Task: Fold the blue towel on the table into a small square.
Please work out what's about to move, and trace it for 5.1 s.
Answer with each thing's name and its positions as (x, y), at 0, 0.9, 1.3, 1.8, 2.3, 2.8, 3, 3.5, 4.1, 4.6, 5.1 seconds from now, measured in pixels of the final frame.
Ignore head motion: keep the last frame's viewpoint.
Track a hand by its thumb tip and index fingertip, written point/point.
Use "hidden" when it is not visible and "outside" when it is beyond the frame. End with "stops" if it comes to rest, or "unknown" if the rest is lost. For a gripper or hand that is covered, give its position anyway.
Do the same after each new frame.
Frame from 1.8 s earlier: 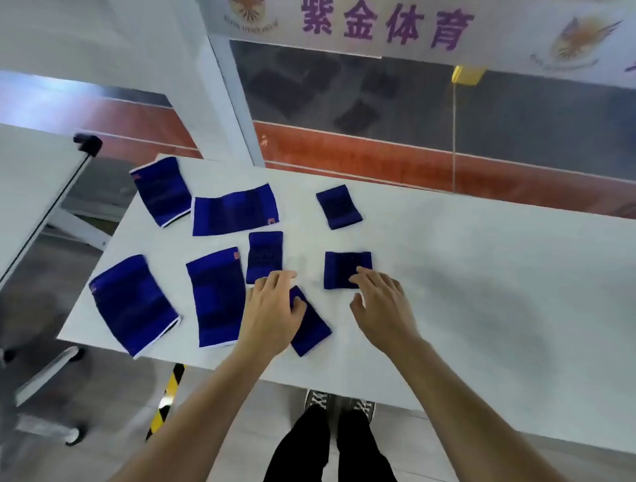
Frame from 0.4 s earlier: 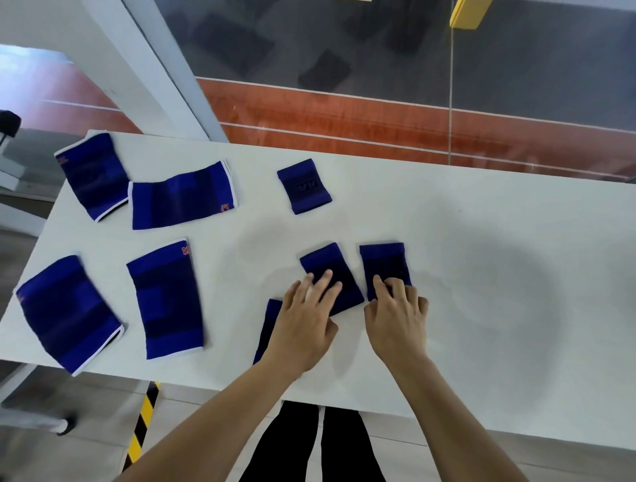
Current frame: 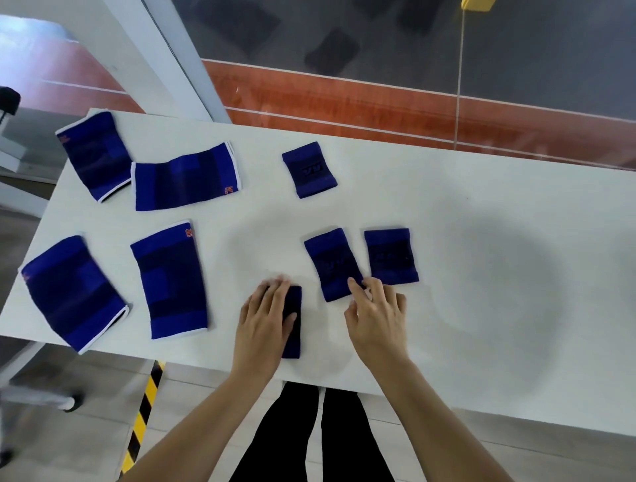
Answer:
small dark blue wristband: (334, 263) (338, 269) hidden hidden hidden (326, 304) (330, 302) (318, 279) (320, 264) (315, 264) (274, 242)
small dark blue wristband: (286, 322) (305, 305) (340, 267) (339, 270) (334, 270) (324, 273) (323, 273) (317, 263) (320, 261) (315, 261) (274, 239)
left hand: (291, 315)/(284, 283) (284, 284)/(278, 280) (320, 244)/(314, 240) (315, 244)/(313, 245) (309, 247)/(309, 242) (309, 307)/(320, 283) (312, 301)/(315, 287) (305, 273)/(302, 267) (302, 256)/(304, 249) (301, 261)/(307, 250) (269, 242)/(261, 230)
right hand: (356, 306)/(356, 283) (331, 322)/(335, 319) (362, 283)/(367, 276) (358, 286)/(365, 285) (355, 285)/(364, 292) (342, 285)/(347, 283) (352, 290)/(350, 283) (334, 274)/(336, 281) (337, 261)/(335, 245) (339, 265)/(329, 241) (298, 233)/(289, 207)

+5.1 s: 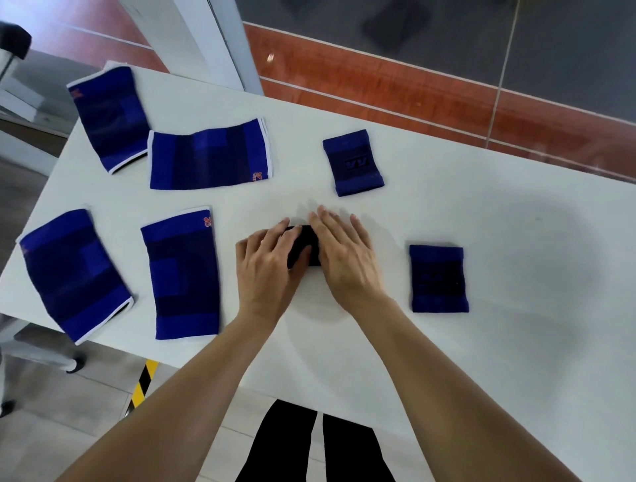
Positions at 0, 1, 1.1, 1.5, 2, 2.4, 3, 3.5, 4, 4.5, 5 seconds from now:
small dark blue wristband: (304, 245) (290, 224) stops
small dark blue wristband: (438, 278) (438, 278) (438, 278) (438, 278) (438, 278) (434, 289) (429, 304) (424, 318) (415, 321) (412, 299) (405, 289)
small dark blue wristband: (304, 242) (289, 219) stops
small dark blue wristband: (353, 162) (363, 259) (356, 274) (355, 297) (396, 295) (433, 276) (431, 279) (420, 280) (409, 290) (408, 282) (402, 282)
left hand: (298, 245)/(291, 230) (349, 279)/(368, 253) (348, 290)/(354, 264) (363, 303)/(376, 262) (403, 275)/(406, 271) (449, 253)/(445, 247) (445, 256)/(436, 245) (390, 330)/(417, 304) (396, 325)/(401, 310) (401, 301)/(400, 279) (393, 286)/(391, 261)
right hand: (334, 239)/(327, 206) (391, 316)/(388, 283) (397, 320)/(396, 293) (378, 328)/(392, 328) (435, 324)/(435, 320) (481, 305)/(475, 307) (470, 307)/(476, 299) (461, 305)/(465, 306) (455, 338)/(449, 315) (438, 311)/(440, 298) (432, 296)/(435, 269)

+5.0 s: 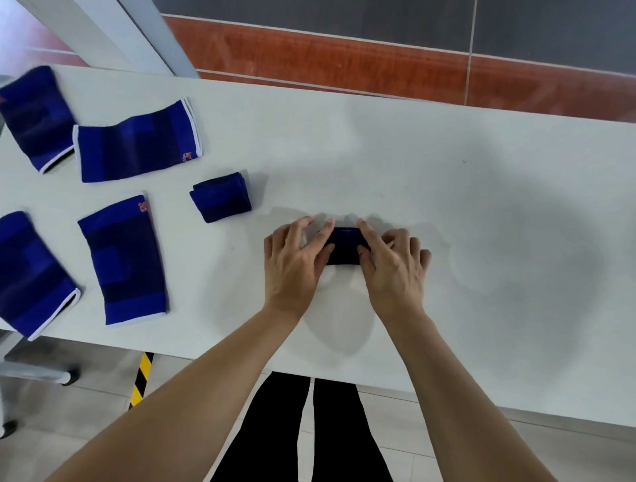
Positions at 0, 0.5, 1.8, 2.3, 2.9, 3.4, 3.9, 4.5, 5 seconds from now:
small dark blue wristband: (222, 197) (222, 197) (302, 209) (377, 186) (390, 171) stops
small dark blue wristband: (345, 246) (339, 240) (373, 218) (454, 198) (467, 178) stops
small dark blue wristband: (221, 193) (221, 193) (303, 204) (378, 182) (390, 166) stops
small dark blue wristband: (345, 241) (341, 232) (373, 212) (455, 192) (469, 172) stops
blue white-trimmed support sleeve: (125, 259) (125, 259) (125, 259) (125, 259) (125, 259) (125, 259) (137, 255) (230, 235) (261, 206)
blue white-trimmed support sleeve: (137, 144) (137, 144) (137, 144) (137, 144) (137, 144) (137, 144) (137, 144) (137, 144) (148, 167)
left hand: (326, 243)/(323, 220) (314, 235)/(309, 212) (300, 233)/(313, 200) (386, 225)/(388, 189) (388, 221)/(388, 179) (240, 268)/(236, 238) (155, 313)/(159, 286) (185, 255)/(194, 229) (184, 232)/(184, 199)
right hand: (366, 247)/(365, 221) (347, 263)/(336, 241) (386, 233)/(379, 208) (454, 229)/(463, 198) (446, 217)/(456, 181) (310, 237)/(303, 205) (190, 266)/(177, 240) (253, 270)/(261, 239) (266, 239)/(270, 207)

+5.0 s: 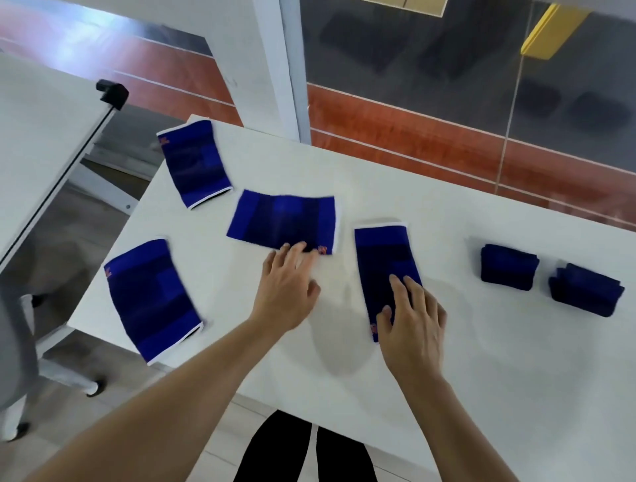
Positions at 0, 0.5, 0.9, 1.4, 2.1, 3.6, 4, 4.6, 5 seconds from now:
blue white-trimmed support sleeve: (388, 278) (392, 281) (392, 281) (392, 281) hidden (379, 337) (366, 307) (362, 282) (362, 280)
blue white-trimmed support sleeve: (283, 222) (259, 308) (294, 313) (300, 314) (396, 279) (372, 285) (362, 268) (361, 267) (360, 263)
left hand: (308, 288)/(312, 256) (302, 355)/(302, 322) (282, 344)/(292, 326) (257, 280)/(258, 271) (365, 224)/(368, 223) (340, 326)/(354, 309) (335, 303)/(340, 303) (333, 274)/(326, 293) (343, 295)/(340, 270)
right hand: (386, 310)/(395, 281) (334, 330)/(325, 301) (323, 334)/(327, 303) (347, 336)/(350, 330) (440, 313)/(440, 312) (407, 334)/(406, 306) (397, 310)/(394, 297) (390, 270)/(389, 289) (386, 270)/(393, 273)

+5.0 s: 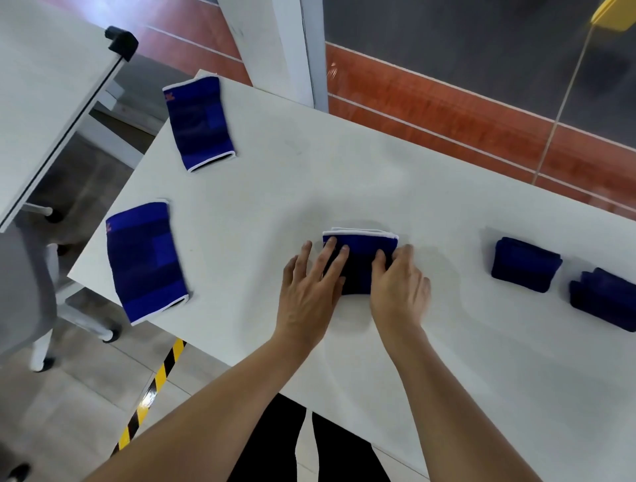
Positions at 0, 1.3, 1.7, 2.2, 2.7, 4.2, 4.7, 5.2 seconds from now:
blue white-trimmed support sleeve: (359, 262) (389, 241) stops
blue white-trimmed support sleeve: (360, 244) (388, 225) stops
blue white-trimmed support sleeve: (200, 123) (210, 140) (284, 234) (275, 248) (277, 255) (273, 239) hidden hidden
blue white-trimmed support sleeve: (146, 261) (146, 261) (146, 261) (163, 263) (183, 273) (265, 270) (284, 261) (286, 258)
left hand: (336, 276)/(337, 249) (229, 200)/(231, 173) (219, 256)/(222, 240) (189, 319)/(176, 282) (156, 339)/(166, 328) (212, 213)/(219, 205) (241, 206)/(247, 201) (231, 221)/(236, 206)
right hand: (386, 254)/(394, 258) (321, 248)/(318, 226) (285, 256)/(282, 228) (267, 286)/(273, 259) (251, 305)/(247, 280) (303, 280)/(306, 283) (321, 273)/(325, 272) (323, 271)/(334, 265)

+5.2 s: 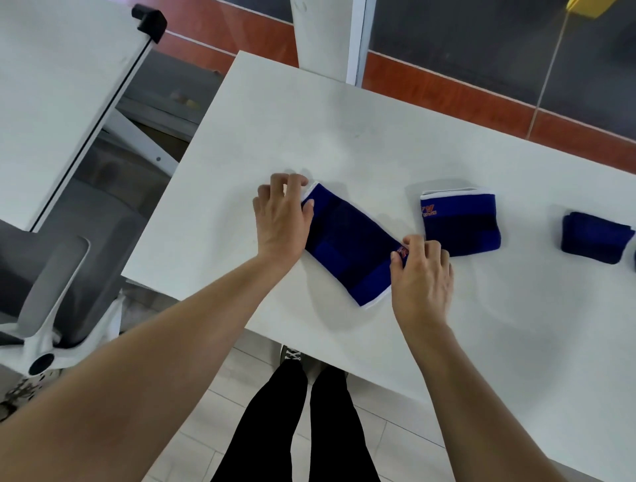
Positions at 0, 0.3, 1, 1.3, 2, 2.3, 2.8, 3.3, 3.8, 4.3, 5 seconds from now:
blue white-trimmed support sleeve: (461, 223) (461, 223) (461, 223) (461, 223) (461, 223) (461, 223) (461, 223) (461, 223) (457, 243) (490, 254) (505, 254)
blue white-trimmed support sleeve: hidden hidden (330, 288) (330, 258) (330, 252) (328, 250) (375, 228) (476, 244) (466, 221) (498, 233) (510, 242)
blue white-trimmed support sleeve: (351, 244) (335, 241) (327, 252) (330, 240) (329, 235) (329, 232) (385, 217) (476, 225) (464, 203) (499, 216) (515, 225)
left hand: (300, 208)/(305, 193) (299, 302)/(324, 268) (303, 293)/(305, 282) (302, 245)/(291, 255) (327, 271)/(333, 237) (322, 273)/(334, 238) (369, 226)/(370, 224) (449, 237)/(467, 219) (430, 218)/(422, 200) (469, 233)/(463, 198) (593, 233)/(625, 200)
right hand: (397, 255)/(407, 248) (383, 262)/(389, 259) (359, 288)/(355, 289) (358, 255)/(363, 273) (354, 246)/(368, 259) (350, 263)/(353, 270) (361, 266)/(359, 252) (507, 227)/(502, 197) (493, 206)/(504, 183) (521, 222)/(535, 212) outside

